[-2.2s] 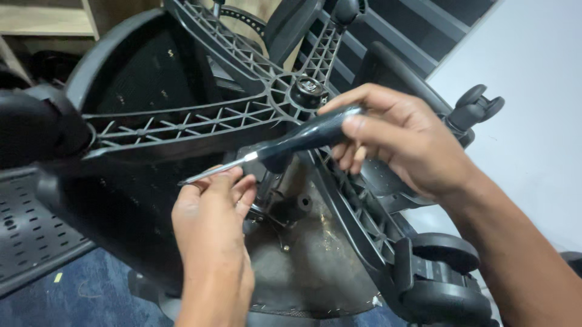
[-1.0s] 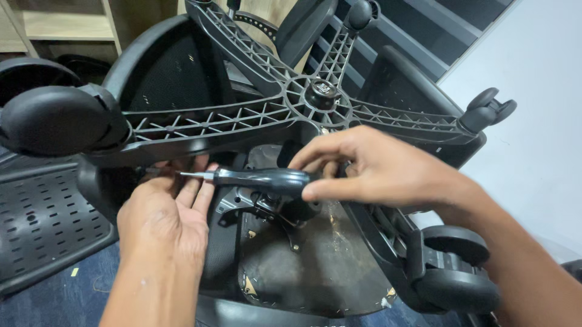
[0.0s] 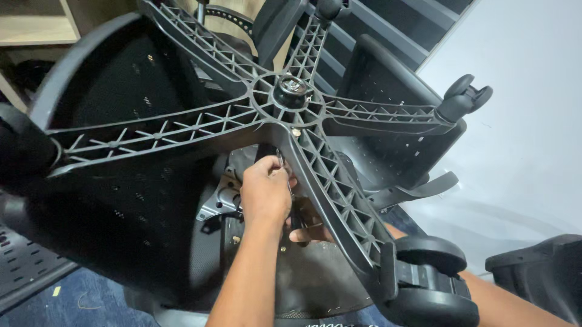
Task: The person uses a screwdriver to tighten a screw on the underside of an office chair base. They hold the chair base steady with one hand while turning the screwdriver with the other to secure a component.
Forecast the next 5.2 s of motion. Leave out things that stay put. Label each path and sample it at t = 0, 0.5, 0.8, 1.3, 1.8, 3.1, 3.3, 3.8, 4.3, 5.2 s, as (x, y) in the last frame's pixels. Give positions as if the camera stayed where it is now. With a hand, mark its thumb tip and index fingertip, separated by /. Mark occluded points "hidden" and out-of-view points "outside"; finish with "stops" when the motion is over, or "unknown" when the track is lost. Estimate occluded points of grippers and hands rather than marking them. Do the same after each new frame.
black-handled screwdriver: (293, 204) (293, 233) (294, 235) (282, 214) (280, 208) (284, 197) (290, 191) (289, 177) (311, 176) (351, 176)
left hand: (283, 173)/(289, 174) (289, 168)/(296, 165) (294, 164)/(301, 167) (270, 152)/(275, 152) (271, 145)/(272, 138) (270, 159)/(268, 148) (276, 157)/(268, 145) (285, 163)/(286, 162) (292, 169)/(298, 157) (300, 154)/(299, 153)
right hand: (311, 242)/(295, 220) (298, 261)/(283, 238) (292, 265)/(276, 241) (287, 258)/(273, 235) (286, 242)/(277, 223) (295, 244)/(286, 232) (302, 239)/(291, 230) (324, 213)/(311, 211) (351, 192)/(333, 195) (377, 167)/(367, 192)

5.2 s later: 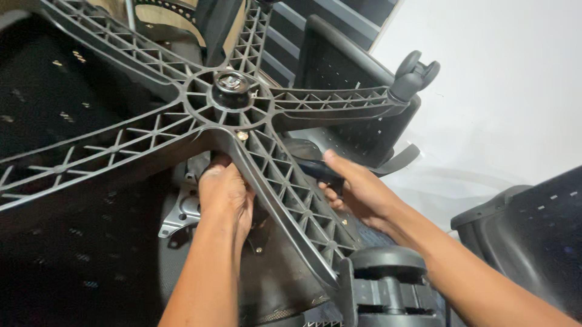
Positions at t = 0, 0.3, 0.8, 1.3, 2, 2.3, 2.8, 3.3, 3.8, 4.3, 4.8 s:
black-handled screwdriver: (305, 167) (303, 162) (296, 144) (291, 141) (296, 142) (290, 140) (300, 143) (315, 153) (311, 151) (310, 146) (338, 139)
left hand: (248, 154)/(248, 152) (247, 152)/(241, 160) (245, 150)/(247, 153) (242, 148)/(244, 146) (224, 164)/(229, 156) (230, 161)/(234, 153) (241, 152)/(246, 147) (259, 155)/(262, 146) (260, 153)/(265, 147) (267, 148)/(269, 142) (201, 162)/(225, 172)
right hand: (329, 154)/(324, 181) (332, 158)/(322, 177) (339, 149)/(331, 149) (335, 155)/(328, 131) (332, 116)/(327, 140) (333, 117)/(328, 133) (353, 129)/(343, 148) (356, 173)/(350, 160) (361, 147)/(359, 161) (364, 133)/(364, 150) (392, 116)/(392, 136)

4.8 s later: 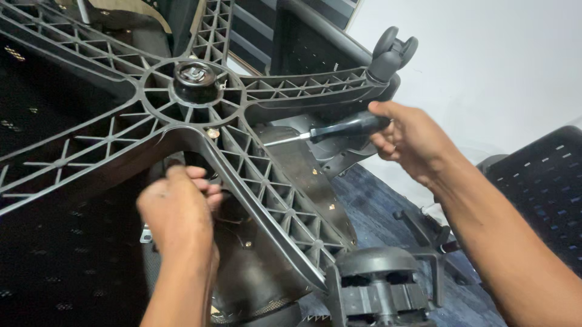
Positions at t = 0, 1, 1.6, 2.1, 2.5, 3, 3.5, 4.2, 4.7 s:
black-handled screwdriver: (320, 133) (324, 71) (313, 54) (278, 55) (229, 54) (185, 44) (186, 40) (168, 4) outside
left hand: (178, 166)/(204, 175) (285, 97)/(294, 54) (284, 62)/(294, 34) (264, 84)/(257, 51) (225, 92)/(210, 46) (200, 59)/(185, 47) (213, 55)/(182, 58) (204, 3)/outside (196, 13)/outside
right hand: (373, 106)/(375, 127) (393, 46)/(382, 68) (394, 28)/(377, 30) (380, 5)/(365, 22) (258, 76)/(247, 44) (223, 113)/(206, 88) (219, 95)/(209, 52) (202, 105)/(197, 74) (204, 113)/(205, 111)

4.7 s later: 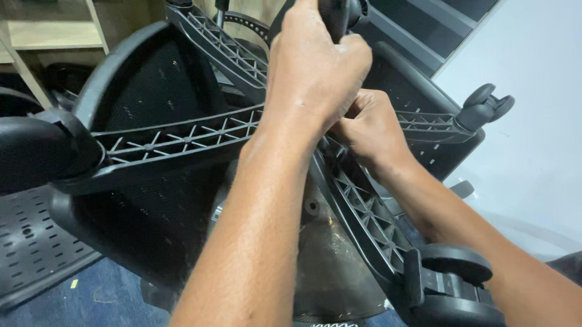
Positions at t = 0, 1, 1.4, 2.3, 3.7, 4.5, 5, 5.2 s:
black-handled screwdriver: (335, 25) (307, 40) (295, 52) (255, 80) (278, 24) (296, 45) (308, 60) (314, 54)
left hand: (348, 42)/(335, 14) (349, 30)/(340, 4) (319, 51)/(308, 7) (243, 35)/(222, 18) (296, 31)/outside outside/(313, 19) (335, 64)/(292, 28) (331, 69)/(291, 33)
right hand: (315, 114)/(313, 114) (318, 109)/(314, 84) (315, 111)/(297, 92) (276, 109)/(265, 77) (299, 103)/(294, 81) (321, 89)/(306, 72) (325, 126)/(312, 104) (324, 113)/(312, 101)

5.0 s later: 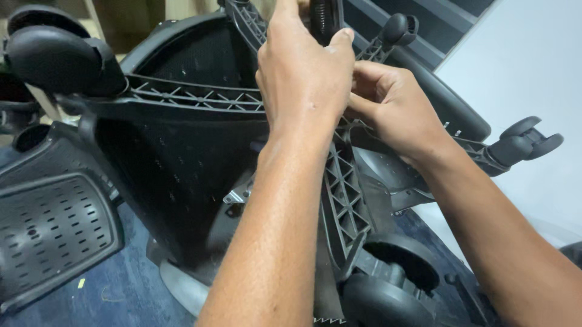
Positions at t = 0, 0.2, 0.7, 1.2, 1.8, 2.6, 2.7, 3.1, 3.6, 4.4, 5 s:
black-handled screwdriver: (325, 32) (330, 29) (340, 41) (375, 47) (390, 69) (368, 80) (369, 78) (397, 51) (369, 67) (387, 64) (361, 65)
left hand: (346, 31)/(313, 2) (343, 39)/(312, 10) (370, 36)/(324, 16) (359, 62)/(338, 24) (351, 87)/(359, 79) (362, 100)/(353, 76) (362, 98)/(353, 77) (387, 68)/(382, 33) (348, 76)/(358, 54) (353, 76)/(361, 45) (358, 81)/(347, 61)
right hand: (336, 94)/(325, 78) (336, 83)/(326, 73) (338, 85)/(342, 66) (378, 66)/(368, 58) (426, 44)/(423, 26) (431, 37)/(425, 23) (434, 36)/(430, 23) (481, 31)/(473, 22) (440, 47)/(430, 36) (470, 34)/(465, 18) (420, 32)/(418, 9)

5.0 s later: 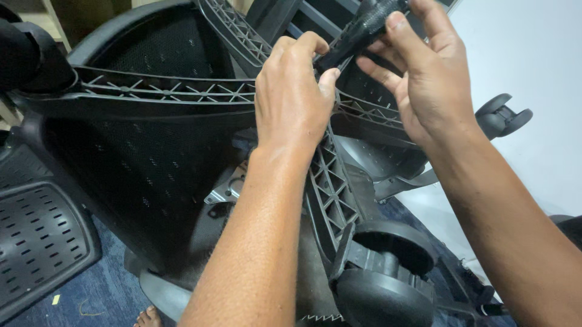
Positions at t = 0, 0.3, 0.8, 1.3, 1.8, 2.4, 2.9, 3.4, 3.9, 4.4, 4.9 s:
black-handled screwdriver: (335, 55) (327, 52) (330, 53) (360, 16) (334, 36) (311, 52) (314, 39) (322, 51) (317, 50) (316, 56) (338, 20)
left hand: (333, 72)/(320, 51) (325, 70)/(313, 56) (329, 71)/(318, 49) (354, 35)/(347, 3) (334, 53)/(330, 20) (302, 76)/(297, 48) (306, 59)/(298, 29) (317, 71)/(312, 47) (325, 65)/(310, 46) (318, 75)/(313, 54) (334, 36)/(330, 7)
right hand: (393, 16)/outside (375, 17)/outside (368, 29)/(361, 16) outside (392, 2)/outside (350, 24)/outside (366, 17)/outside (360, 27)/outside (345, 25)/outside (349, 20)/outside (398, 0)/outside

